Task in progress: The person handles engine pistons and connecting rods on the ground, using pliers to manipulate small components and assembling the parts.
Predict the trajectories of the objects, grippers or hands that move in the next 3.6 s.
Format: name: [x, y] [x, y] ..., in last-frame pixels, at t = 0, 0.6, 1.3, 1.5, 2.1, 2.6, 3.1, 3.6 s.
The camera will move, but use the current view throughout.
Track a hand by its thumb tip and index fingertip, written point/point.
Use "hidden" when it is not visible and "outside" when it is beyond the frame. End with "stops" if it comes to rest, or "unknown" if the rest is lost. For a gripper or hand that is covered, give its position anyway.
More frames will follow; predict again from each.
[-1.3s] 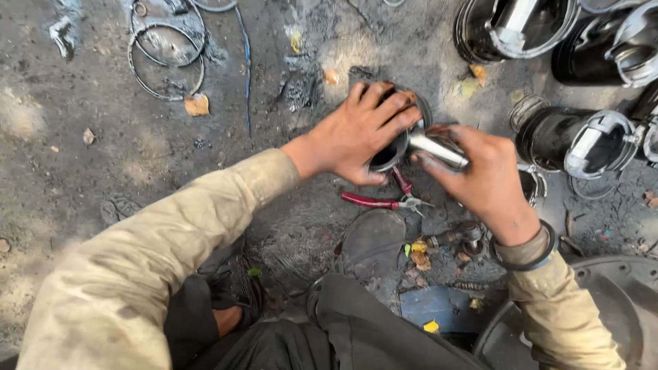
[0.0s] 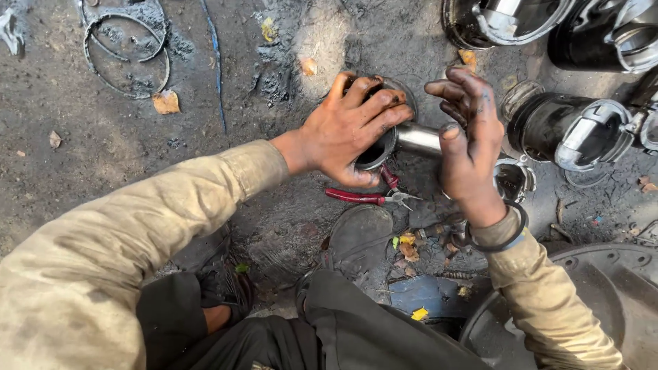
shiny steel wrist pin: [424, 141] [439, 139] [440, 152] [435, 151] [437, 161] [437, 131] [438, 142] [438, 142]
left hand: [375, 179]/[406, 109] [388, 190]/[419, 111] [378, 186]/[408, 117] [371, 187]/[407, 120] [373, 189]/[405, 123] [379, 182]/[408, 108] [382, 187]/[416, 112] [373, 181]/[406, 112]
right hand: [447, 135]/[451, 77] [498, 130]/[473, 72] [582, 169]/[588, 78] [493, 142]/[484, 92] [506, 147]/[486, 81] [494, 80]/[517, 53] [553, 119]/[538, 88] [513, 205]/[543, 172]

